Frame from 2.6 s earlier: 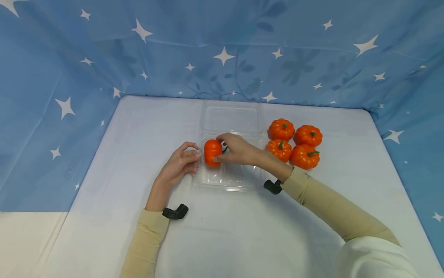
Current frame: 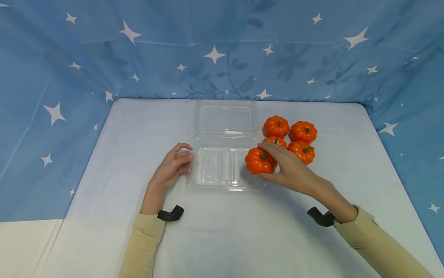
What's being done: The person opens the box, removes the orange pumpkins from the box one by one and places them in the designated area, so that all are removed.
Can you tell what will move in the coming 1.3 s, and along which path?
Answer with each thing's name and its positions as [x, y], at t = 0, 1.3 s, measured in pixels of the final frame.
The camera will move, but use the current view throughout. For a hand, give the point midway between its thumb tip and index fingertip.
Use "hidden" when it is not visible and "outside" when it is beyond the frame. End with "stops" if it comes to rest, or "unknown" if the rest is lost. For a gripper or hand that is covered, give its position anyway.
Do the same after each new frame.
small orange pumpkin: [260, 161] [278, 169]
right hand: [262, 162] [283, 171]

